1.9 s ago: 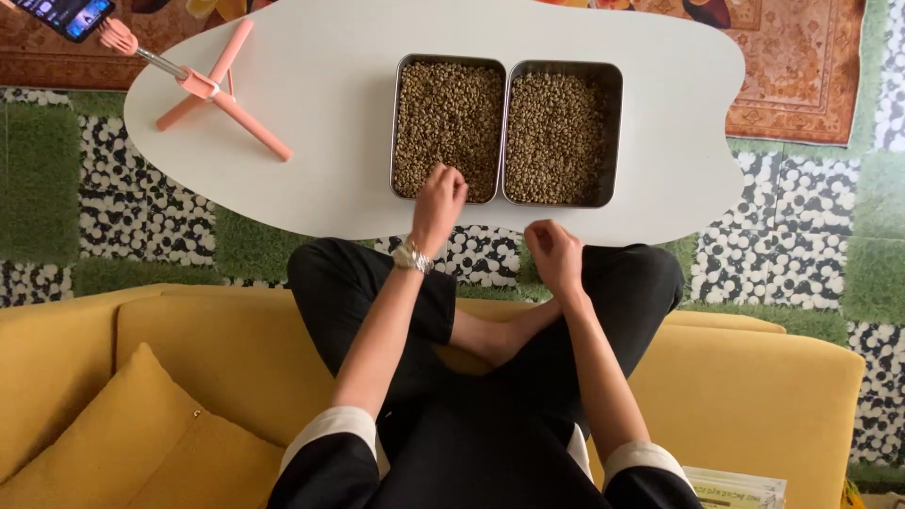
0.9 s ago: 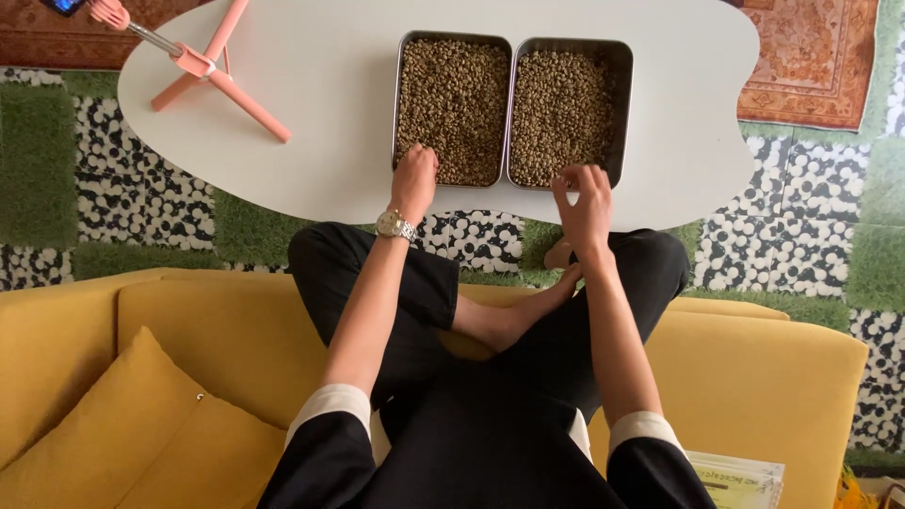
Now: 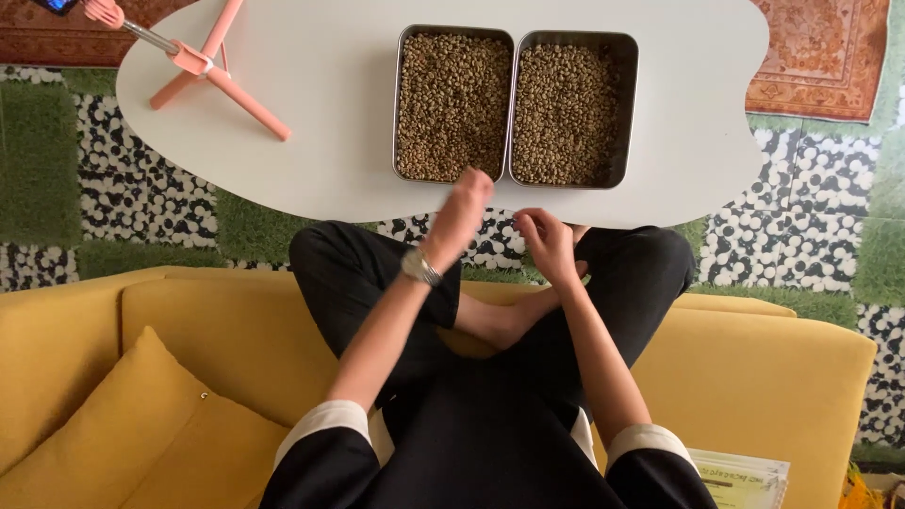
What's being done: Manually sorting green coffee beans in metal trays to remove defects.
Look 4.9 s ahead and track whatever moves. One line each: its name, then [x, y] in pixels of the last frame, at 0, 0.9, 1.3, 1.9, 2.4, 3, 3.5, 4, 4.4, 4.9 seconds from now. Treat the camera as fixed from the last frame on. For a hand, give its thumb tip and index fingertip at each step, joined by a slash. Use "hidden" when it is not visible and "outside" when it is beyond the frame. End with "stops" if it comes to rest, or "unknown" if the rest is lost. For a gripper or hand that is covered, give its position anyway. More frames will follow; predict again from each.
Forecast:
pink tripod with smartphone: [191, 59] [191, 59] [191, 59] [191, 59] [191, 59] [198, 73] [206, 83] [222, 80] [239, 83] [250, 83]
left hand: [487, 190]/[490, 190] [466, 178]/[454, 168] [463, 174]/[460, 172] [520, 209]/[519, 208] [433, 160]/[431, 164] [312, 141]/[277, 139] [299, 145]/[274, 139] [313, 144]/[289, 139] [327, 148]/[304, 144] [335, 151]/[313, 144]
right hand: [524, 217]/[517, 215] [547, 194]/[551, 195] [523, 237]/[525, 234] [524, 207]/[514, 217] [547, 175]/[553, 176] [626, 213]/[635, 209] [646, 240]/[654, 238] [644, 238]/[650, 236] stops

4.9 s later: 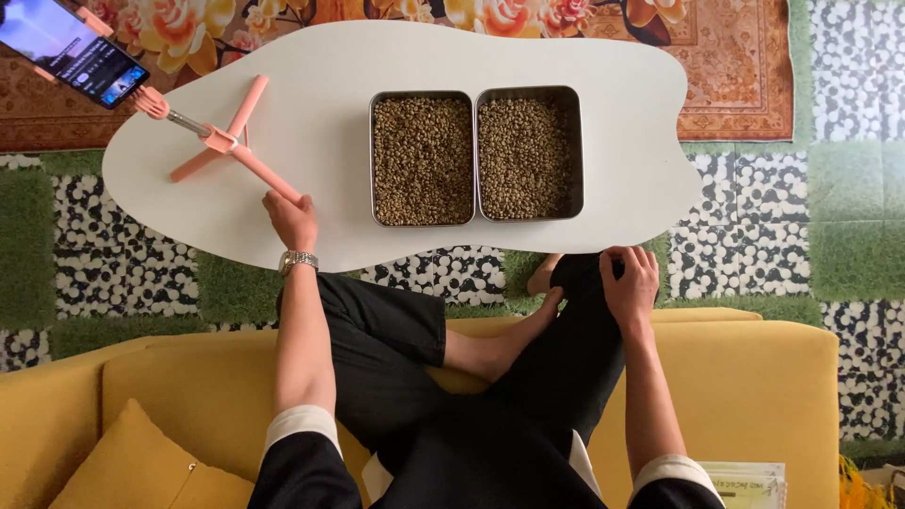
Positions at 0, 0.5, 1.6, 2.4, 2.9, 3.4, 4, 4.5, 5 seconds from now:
metal tray of coffee beans: [421, 158] [421, 158] [421, 158] [421, 158] [421, 158] [421, 158] [421, 158] [416, 151] [418, 181]
metal tray of coffee beans: [529, 154] [529, 154] [529, 154] [529, 154] [529, 154] [529, 154] [529, 154] [526, 149] [527, 176]
left hand: [306, 198]/[283, 193] [311, 191]/[284, 190] [412, 189]/[407, 182] [489, 245]/[484, 244] [466, 261]/[455, 261] [440, 302]/[428, 310] [438, 296]/[430, 304] [433, 222]/[437, 218] [431, 252]/[438, 248]
right hand: [602, 254]/[608, 253] [602, 255]/[608, 252] [598, 251]/[605, 250] [488, 242]/[490, 243] [504, 216]/[509, 215] [459, 187]/[456, 173] [445, 185]/[451, 180] [493, 229]/[498, 212] [504, 243]/[499, 243]

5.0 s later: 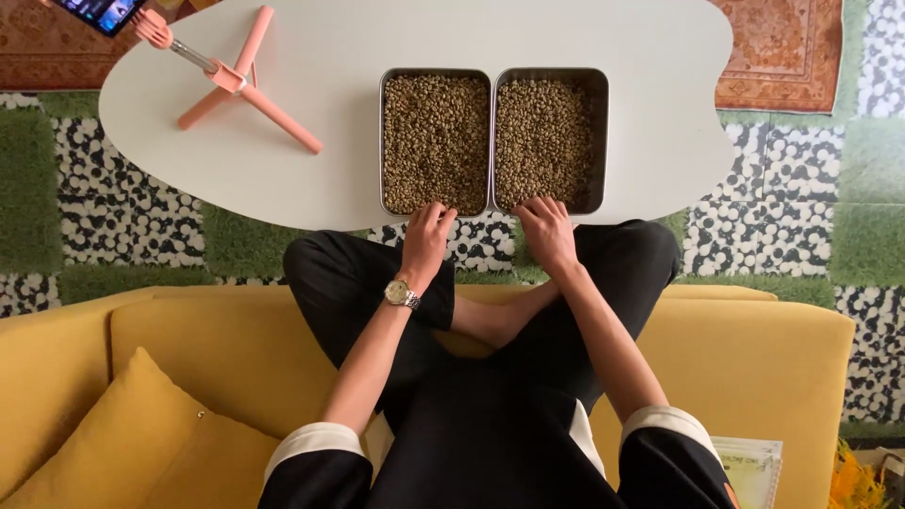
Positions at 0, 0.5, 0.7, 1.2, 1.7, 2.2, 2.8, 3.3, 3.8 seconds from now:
left hand: [444, 219]/[452, 215] [424, 199]/[425, 194] [432, 195]/[428, 184] [437, 187]/[435, 182] [440, 189]/[438, 188] [458, 200]/[456, 200] [490, 214]/[478, 204] [446, 192]/[441, 186] [478, 197]/[474, 198]
right hand: [520, 212]/[514, 212] [516, 227]/[513, 213] [519, 236]/[516, 231] [481, 229]/[481, 229] [465, 214]/[466, 211] [467, 214]/[470, 212] [486, 207]/[486, 213] [515, 198]/[523, 187] [496, 197]/[498, 200]

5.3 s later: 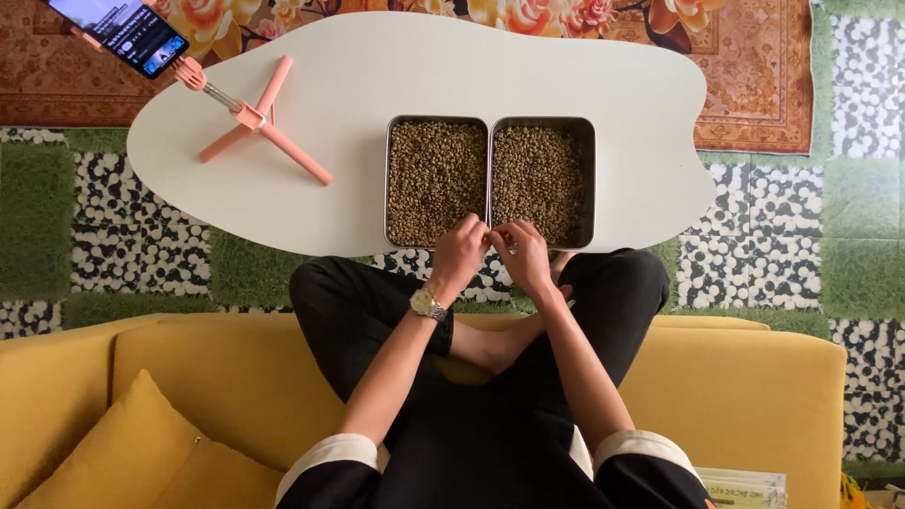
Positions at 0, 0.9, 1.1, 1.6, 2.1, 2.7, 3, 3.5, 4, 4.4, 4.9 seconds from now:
left hand: [489, 235]/[486, 235] [443, 228]/[437, 226] [444, 228]/[441, 228] [492, 240]/[481, 244] [448, 235]/[433, 224] [457, 224]/[455, 224] [473, 227]/[472, 227] [461, 205]/[460, 199] [461, 179]/[463, 169] [430, 201]/[435, 190] [448, 213]/[453, 183]
right hand: [489, 232]/[493, 232] [525, 233]/[532, 226] [515, 233]/[520, 230] [489, 240]/[494, 239] [518, 228]/[532, 239] [483, 231]/[491, 233] [476, 225]/[477, 231] [513, 218]/[519, 220] [556, 247]/[559, 248] [565, 249]/[564, 252] [566, 249]/[563, 254]

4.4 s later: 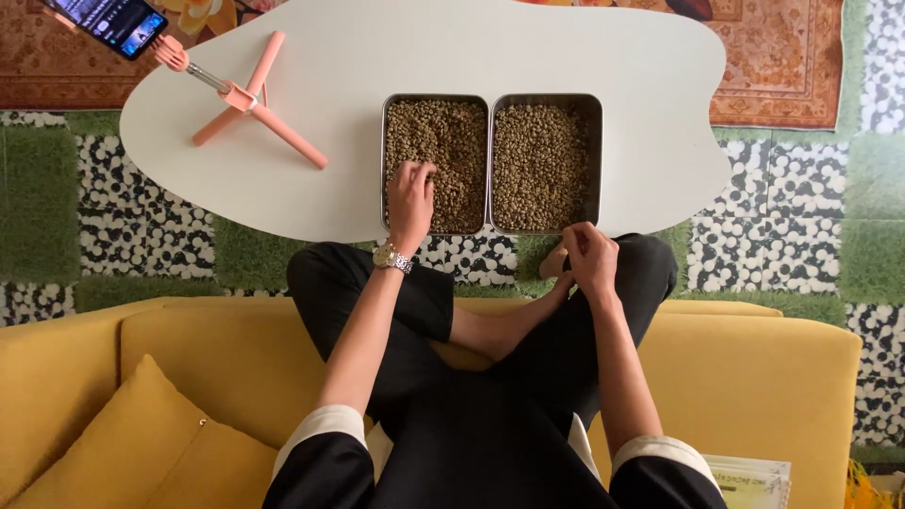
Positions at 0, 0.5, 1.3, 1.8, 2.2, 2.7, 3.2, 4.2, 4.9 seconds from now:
left hand: [429, 181]/[434, 169] [448, 193]/[453, 162] [445, 185]/[446, 186] [452, 198]/[452, 194] [476, 266]/[478, 256] [352, 401]/[364, 376] [565, 407]/[570, 387] [493, 296]/[490, 277] [484, 244]/[491, 217]
right hand: [567, 230]/[566, 233] [568, 230]/[566, 235] [565, 234]/[562, 238] [557, 236]/[559, 238] [487, 261]/[490, 261] [356, 389]/[360, 390] unknown

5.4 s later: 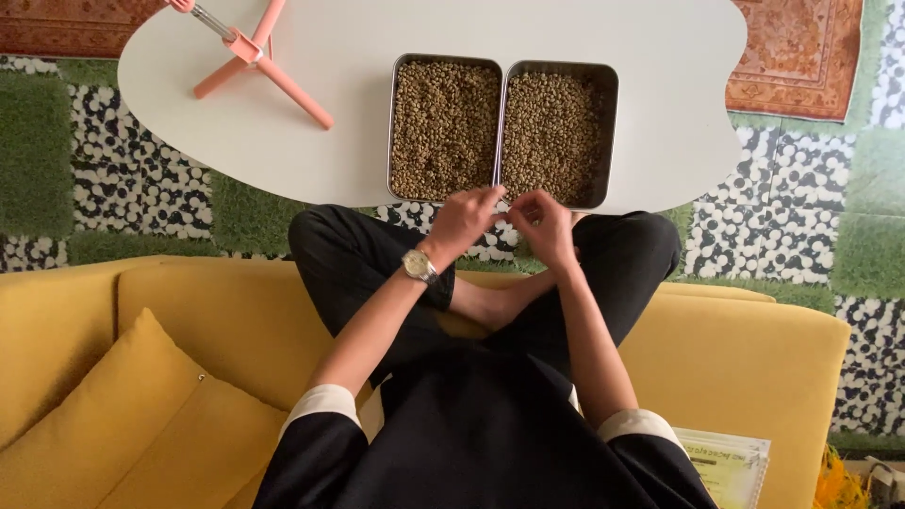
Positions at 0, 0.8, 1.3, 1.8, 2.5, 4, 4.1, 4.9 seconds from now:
left hand: [501, 207]/[502, 187] [432, 156]/[428, 155] [445, 160]/[444, 162] [492, 199]/[495, 195] [491, 202]/[487, 202] [430, 164]/[429, 158] [431, 162]/[431, 158] [514, 201]/[510, 200]
right hand: [508, 211]/[514, 204] [547, 191]/[554, 192] [536, 195]/[540, 194] [495, 197]/[498, 198] [516, 193]/[527, 183] [545, 208]/[547, 208] [544, 207]/[545, 208] [515, 200]/[513, 196]

